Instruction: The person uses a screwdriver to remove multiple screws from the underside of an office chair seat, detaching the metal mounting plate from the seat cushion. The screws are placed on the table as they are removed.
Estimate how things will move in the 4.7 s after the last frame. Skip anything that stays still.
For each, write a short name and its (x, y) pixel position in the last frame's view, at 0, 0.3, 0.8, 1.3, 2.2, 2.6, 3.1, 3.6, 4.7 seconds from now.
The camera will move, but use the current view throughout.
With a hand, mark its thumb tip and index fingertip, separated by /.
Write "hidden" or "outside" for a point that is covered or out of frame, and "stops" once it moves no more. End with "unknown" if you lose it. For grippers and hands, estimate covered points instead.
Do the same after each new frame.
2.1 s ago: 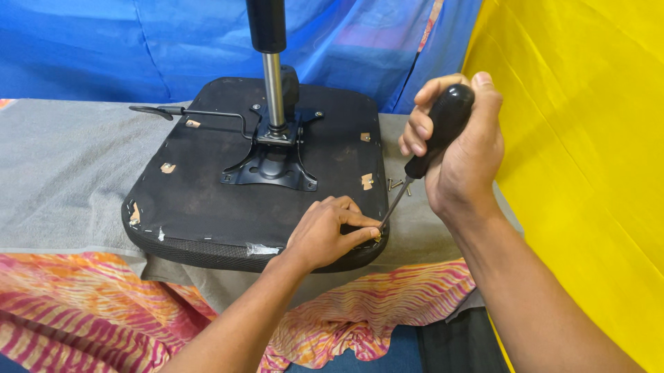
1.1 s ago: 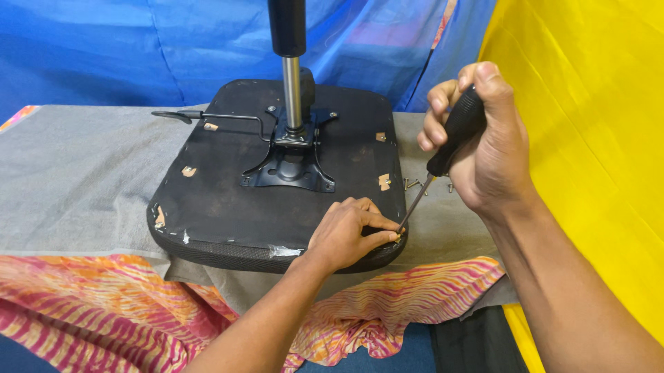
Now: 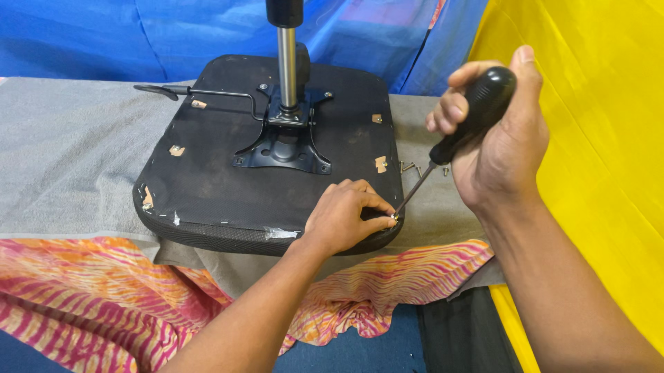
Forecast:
black-handled screwdriver: (453, 142) (465, 146) (445, 130) (462, 135) (474, 142) (460, 136) (465, 138) (467, 138) (460, 144)
right hand: (536, 49)/(460, 88) (548, 50)/(475, 103) (528, 48)/(465, 87) (561, 55)/(472, 101) (580, 57)/(494, 104) (555, 59)/(493, 89) (537, 51)/(477, 89) (618, 32)/(478, 57) (513, 30)/(508, 109)

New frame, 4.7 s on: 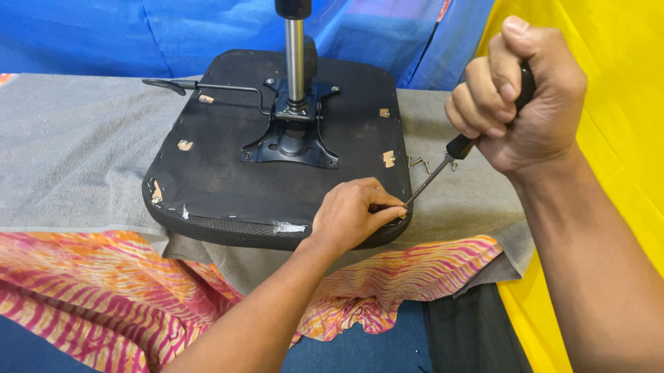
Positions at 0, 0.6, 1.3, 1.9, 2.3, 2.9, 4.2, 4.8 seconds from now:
black-handled screwdriver: (471, 136) (472, 129) (479, 131) (467, 130) (466, 129) (459, 128) (466, 134) (471, 133)
right hand: (527, 18)/(520, 100) (562, 45)/(507, 66) (583, 50)/(517, 77) (559, 44)/(488, 76) (562, 41)/(482, 79) (519, 49)/(483, 72) (556, 44)/(485, 69) (566, 55)/(518, 81)

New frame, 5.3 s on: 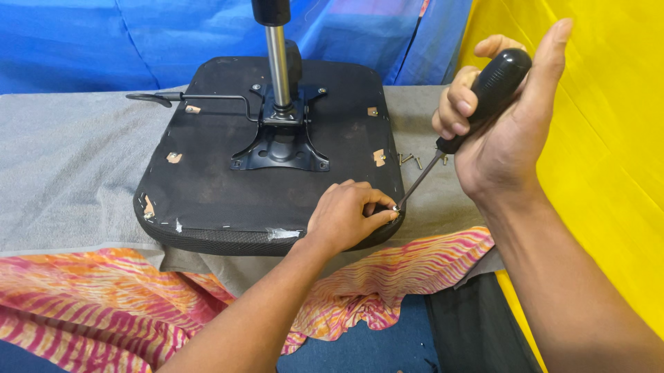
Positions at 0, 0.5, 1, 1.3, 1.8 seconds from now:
black-handled screwdriver: (462, 128) (451, 125) (460, 127) (447, 124) (446, 127)
right hand: (568, 31)/(485, 65) (529, 41)/(475, 64) (554, 36)/(480, 68) (530, 35)/(458, 68) (538, 32)/(448, 79)

